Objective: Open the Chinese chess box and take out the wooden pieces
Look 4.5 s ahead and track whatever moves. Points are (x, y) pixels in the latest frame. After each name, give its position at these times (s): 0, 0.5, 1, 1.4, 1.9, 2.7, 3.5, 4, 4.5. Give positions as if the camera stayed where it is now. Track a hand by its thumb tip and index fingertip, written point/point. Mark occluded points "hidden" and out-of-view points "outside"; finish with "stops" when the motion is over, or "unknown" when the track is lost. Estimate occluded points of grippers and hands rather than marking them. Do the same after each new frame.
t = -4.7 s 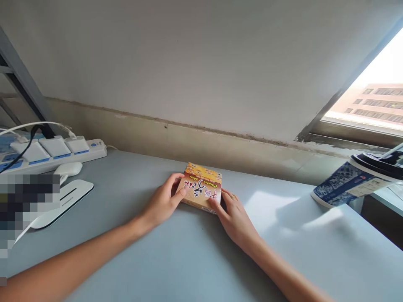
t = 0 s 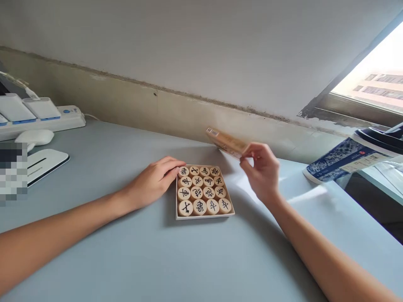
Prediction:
printed Chinese chess box lid: (228, 143) (215, 150) (208, 150) (202, 151) (199, 143) stops
white box tray of chess pieces: (203, 193) (209, 198) (208, 197) (201, 196) (199, 197) (197, 189) stops
left hand: (181, 166)/(187, 166) (184, 173)/(191, 169) (186, 173)/(192, 170) (179, 170)/(184, 159) (177, 169)/(186, 165) (177, 164)/(187, 163) (175, 164)/(185, 164) unknown
right hand: (243, 158)/(243, 150) (233, 167)/(222, 169) (231, 171)/(216, 167) (233, 177)/(214, 173) (229, 166)/(218, 161) (212, 173)/(208, 170) (217, 170)/(217, 171) (217, 169)/(216, 169) (217, 169)/(213, 167)

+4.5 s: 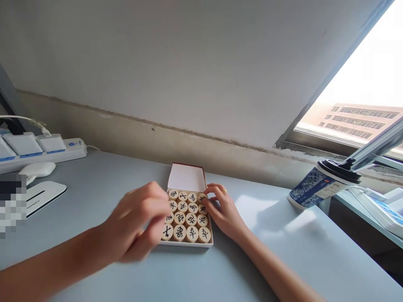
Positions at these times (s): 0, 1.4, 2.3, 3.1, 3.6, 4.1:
white box tray of chess pieces: (186, 218) (187, 207) stops
round wooden piece with black elephant character: (202, 198) (201, 187) (210, 193) hidden hidden hidden
round wooden piece with black character: (203, 209) (203, 209) (203, 209) (203, 209) (203, 209) (203, 200)
left hand: (168, 196)/(169, 189) (177, 183)/(174, 182) (159, 184)/(168, 174) (168, 189)/(174, 180) stops
right hand: (205, 198)/(202, 196) (203, 184)/(202, 185) (214, 189)/(214, 194) (206, 194)/(201, 196) stops

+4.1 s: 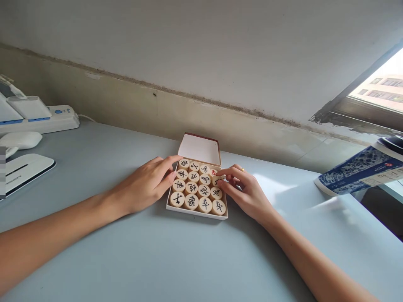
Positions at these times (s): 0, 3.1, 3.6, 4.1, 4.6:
round wooden piece with black character: (216, 181) (229, 186) (225, 185) (225, 179) (226, 179)
left hand: (176, 170)/(182, 160) (213, 284)/outside (199, 125)/(193, 135) (184, 154)/(189, 159) (180, 157)/(189, 161)
right hand: (219, 178)/(214, 178) (234, 170)/(226, 170) (234, 183)/(233, 189) (232, 179)/(226, 181) (220, 189)/(215, 185)

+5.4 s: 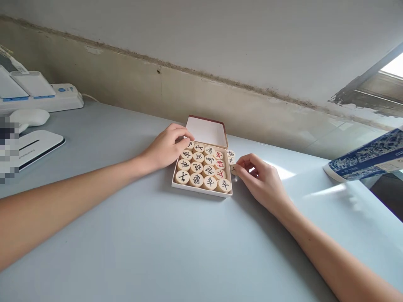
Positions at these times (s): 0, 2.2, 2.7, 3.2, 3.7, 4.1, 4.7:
round wooden piece with black character: (224, 185) (224, 185) (231, 181) (235, 178) (232, 175) (232, 172) hidden

